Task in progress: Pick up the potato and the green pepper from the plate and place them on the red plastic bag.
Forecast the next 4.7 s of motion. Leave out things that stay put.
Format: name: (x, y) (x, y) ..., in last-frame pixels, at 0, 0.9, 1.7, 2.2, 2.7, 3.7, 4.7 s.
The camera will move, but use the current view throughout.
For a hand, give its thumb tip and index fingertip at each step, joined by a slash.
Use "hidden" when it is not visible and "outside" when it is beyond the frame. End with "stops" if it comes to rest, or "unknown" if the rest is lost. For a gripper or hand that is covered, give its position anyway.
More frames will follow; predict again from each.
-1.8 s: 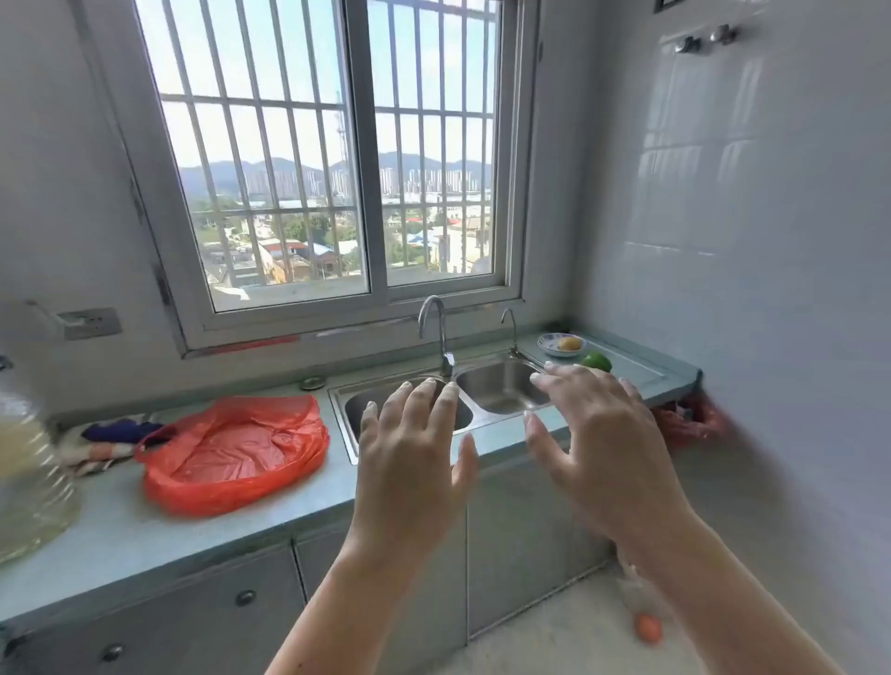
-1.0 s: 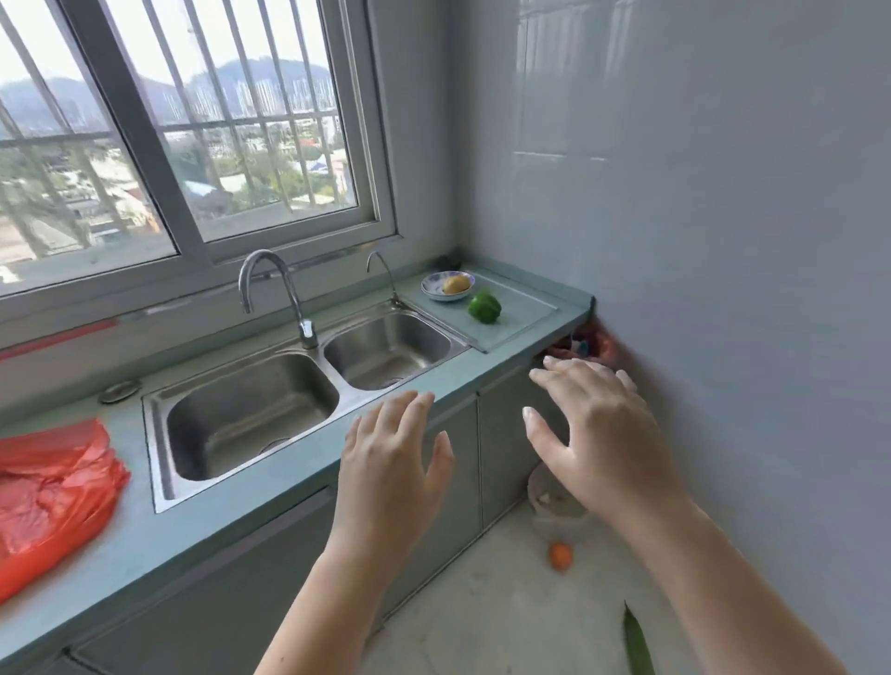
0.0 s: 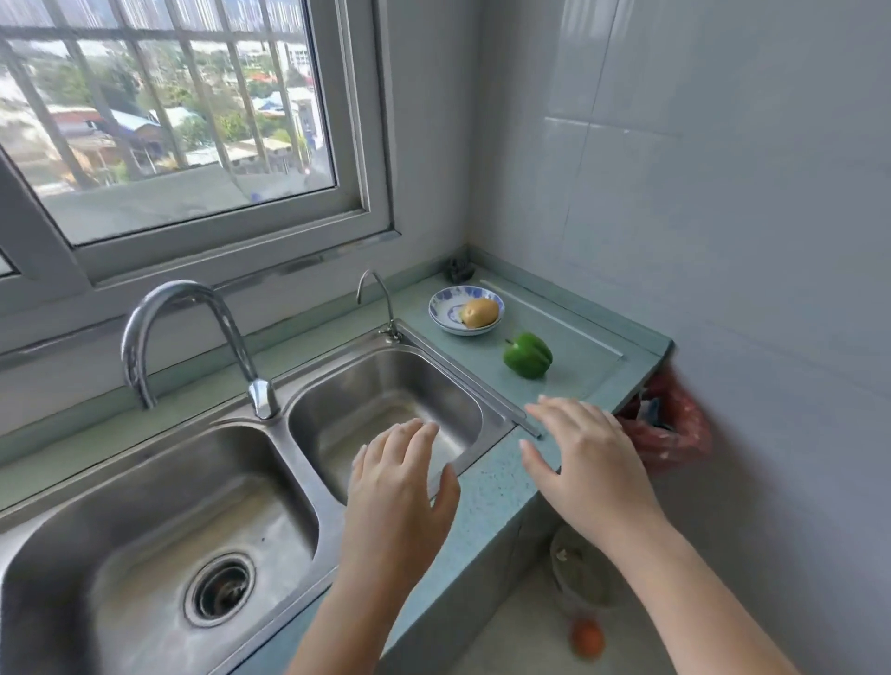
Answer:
yellow potato: (479, 312) (479, 312) (483, 311) (482, 307) (454, 319) (349, 513) hidden
green bell pepper: (528, 356) (528, 356) (518, 356) (518, 358) (509, 338) (422, 435) outside
left hand: (447, 466)/(434, 435) (500, 318)/(488, 316) (486, 315)/(470, 298) (493, 310)/(471, 295) (470, 322)/(445, 309) (385, 506)/(325, 505) unknown
right hand: (526, 438)/(529, 415) (536, 343)/(539, 328) (508, 338)/(515, 329) (507, 344)/(513, 330) (497, 331)/(503, 309) (424, 457)/(396, 399) outside

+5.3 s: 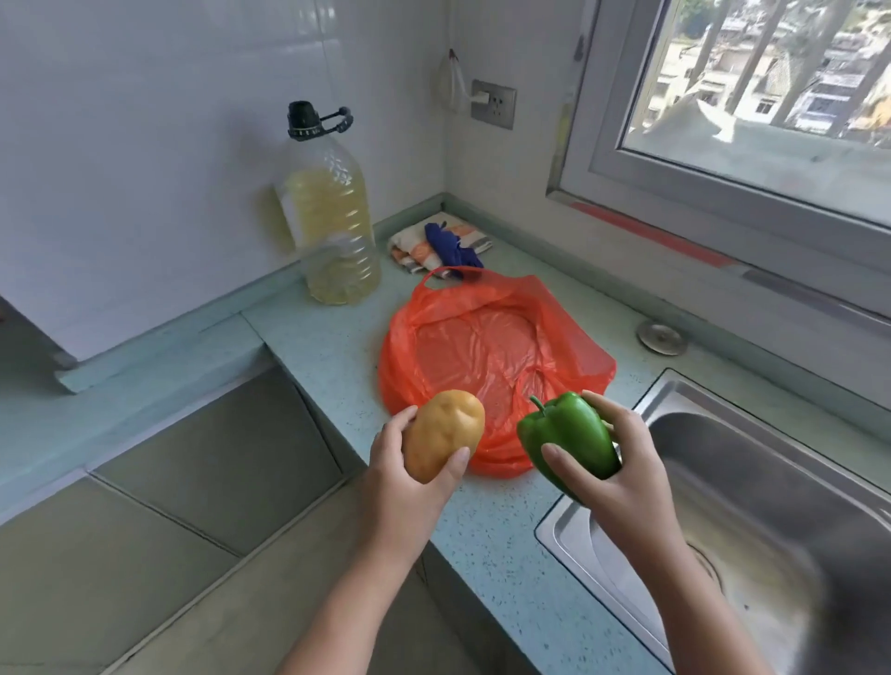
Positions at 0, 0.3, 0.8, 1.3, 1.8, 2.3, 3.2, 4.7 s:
yellow potato: (443, 434) (364, 383) (230, 316) (388, 283) (480, 293) (511, 296) (518, 298) (458, 254)
green bell pepper: (568, 443) (503, 408) (372, 352) (479, 344) (532, 347) (542, 348) (550, 350) (553, 351)
left hand: (480, 448)/(419, 400) (394, 400)/(359, 361) (251, 339)/(247, 311) (401, 309)/(398, 276) (486, 316)/(486, 289) (515, 318)/(512, 295) (522, 323)/(519, 294) (431, 324)/(453, 316)
right hand: (543, 455)/(572, 395) (461, 410)/(498, 358) (319, 345)/(355, 305) (443, 323)/(483, 302) (505, 322)/(545, 313) (520, 321)/(558, 321) (528, 325)/(570, 324) (446, 346)/(482, 350)

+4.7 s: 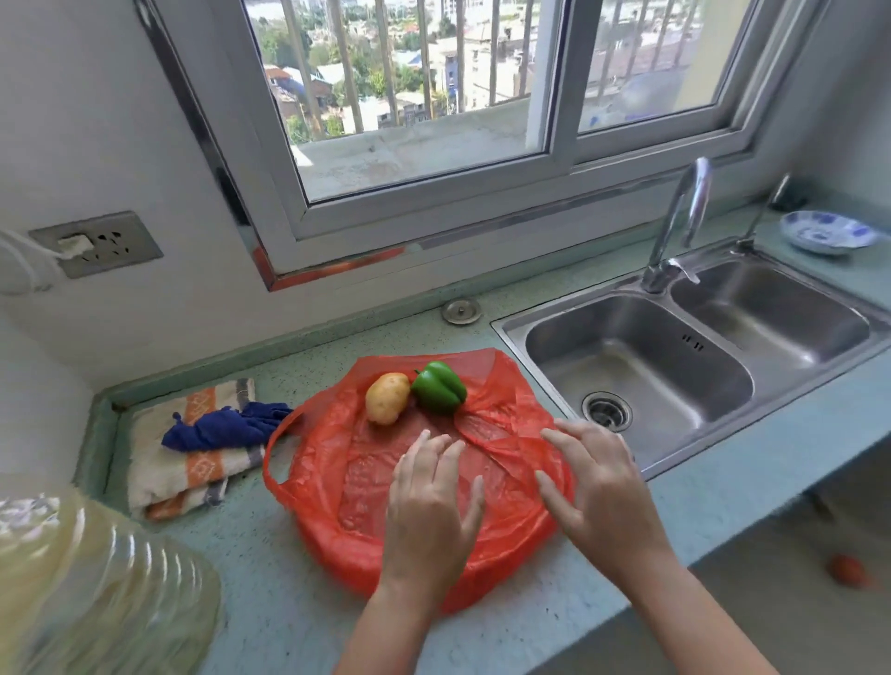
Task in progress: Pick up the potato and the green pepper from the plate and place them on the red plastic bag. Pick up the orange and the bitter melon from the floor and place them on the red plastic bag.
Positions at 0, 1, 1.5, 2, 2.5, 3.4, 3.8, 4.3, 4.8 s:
left hand: (477, 476)/(460, 447) outside outside outside outside outside (873, 604)/(880, 590) (853, 592)/(860, 577) (850, 585)/(849, 563)
right hand: (540, 465)/(544, 431) outside outside outside outside outside outside outside outside

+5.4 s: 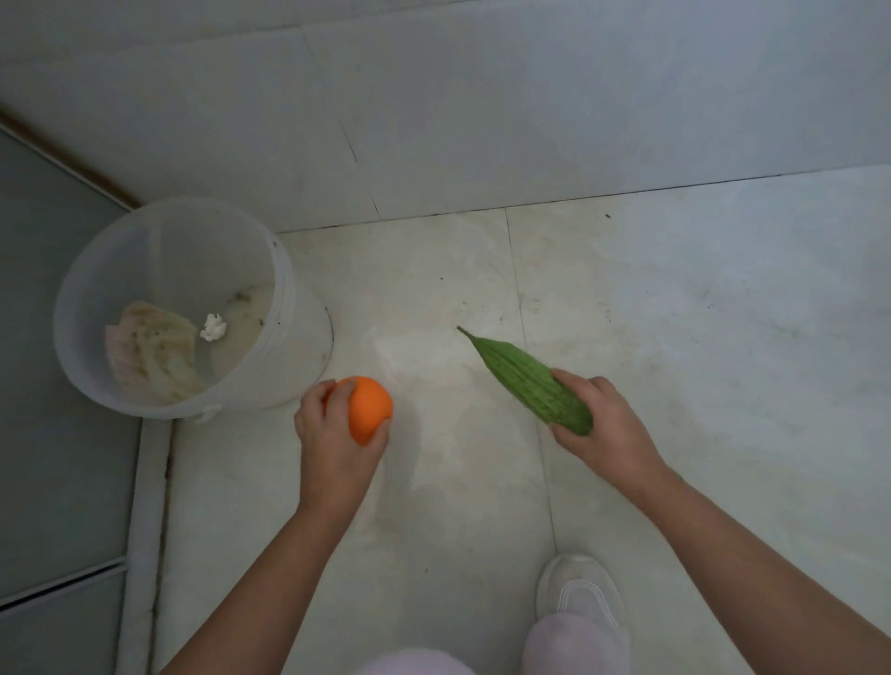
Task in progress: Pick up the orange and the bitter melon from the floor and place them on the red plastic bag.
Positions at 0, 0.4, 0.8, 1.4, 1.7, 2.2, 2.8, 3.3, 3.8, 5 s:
orange: (361, 409) (251, 248) hidden hidden hidden hidden hidden hidden hidden hidden
long green bitter melon: (578, 419) (875, 320) hidden hidden hidden hidden hidden hidden hidden hidden
left hand: (383, 419)/(352, 377) (331, 297)/(192, 141) unknown
right hand: (549, 424)/(551, 366) (824, 329)/(850, 154) unknown

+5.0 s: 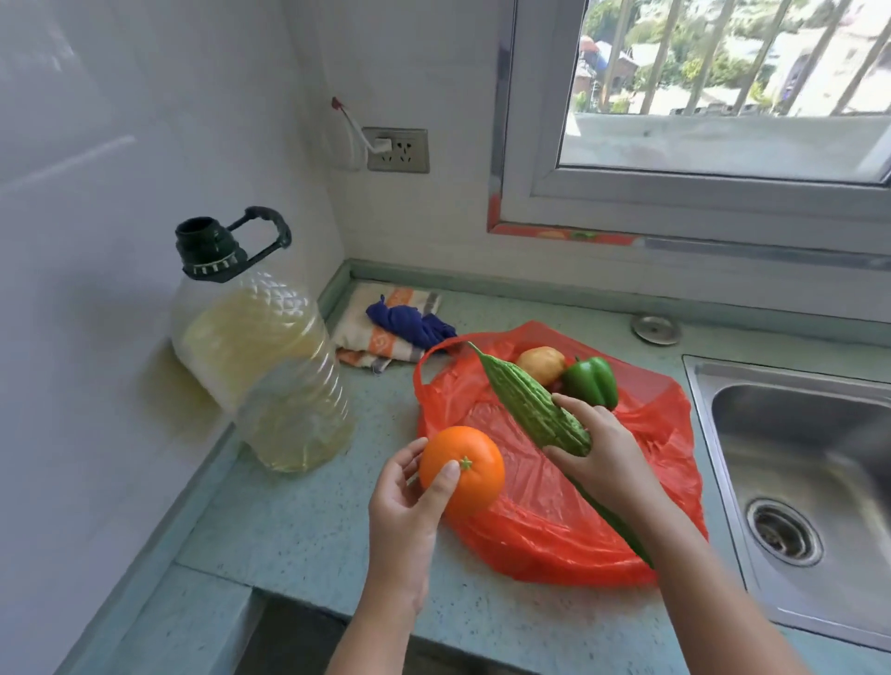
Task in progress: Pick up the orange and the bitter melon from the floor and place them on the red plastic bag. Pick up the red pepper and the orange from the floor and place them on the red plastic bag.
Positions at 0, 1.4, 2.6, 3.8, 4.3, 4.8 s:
orange: (461, 472) (499, 419) (493, 411) (493, 411) hidden hidden
left hand: (464, 464)/(435, 437) (511, 404)/(497, 380) (543, 370)/(539, 360) outside unknown
right hand: (543, 445)/(549, 389) (552, 421)/(563, 389) (586, 411)/(597, 388) outside unknown

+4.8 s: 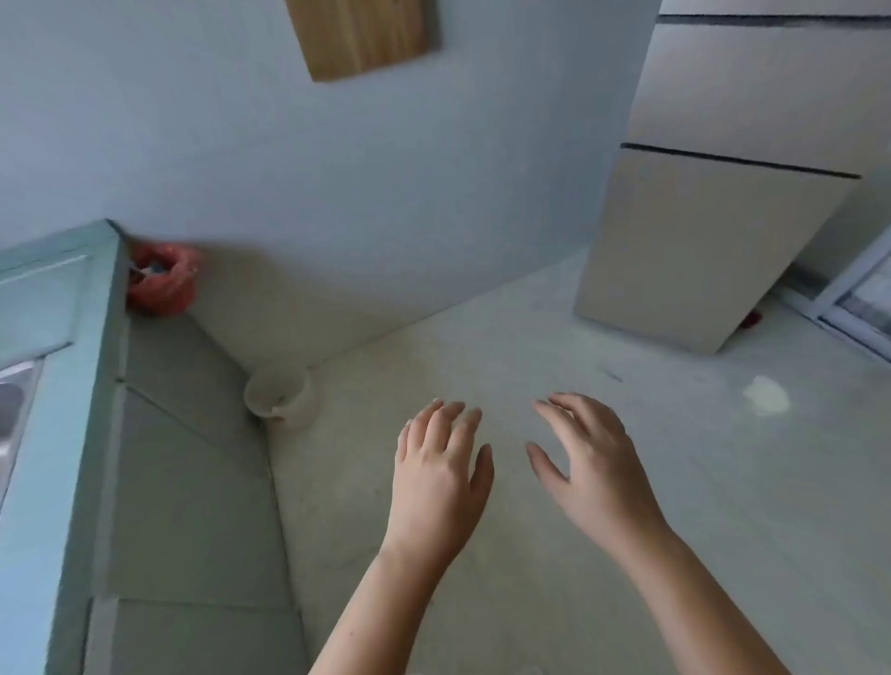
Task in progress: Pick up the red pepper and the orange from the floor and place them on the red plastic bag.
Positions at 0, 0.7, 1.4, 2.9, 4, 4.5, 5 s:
left hand: (480, 445)/(471, 416) (616, 331)/(624, 319) outside outside outside (884, 187)/(871, 184) (805, 266)/(797, 261)
right hand: (534, 438)/(540, 407) (666, 376)/(694, 363) outside outside outside (889, 180)/(878, 176) (802, 242)/(793, 237)

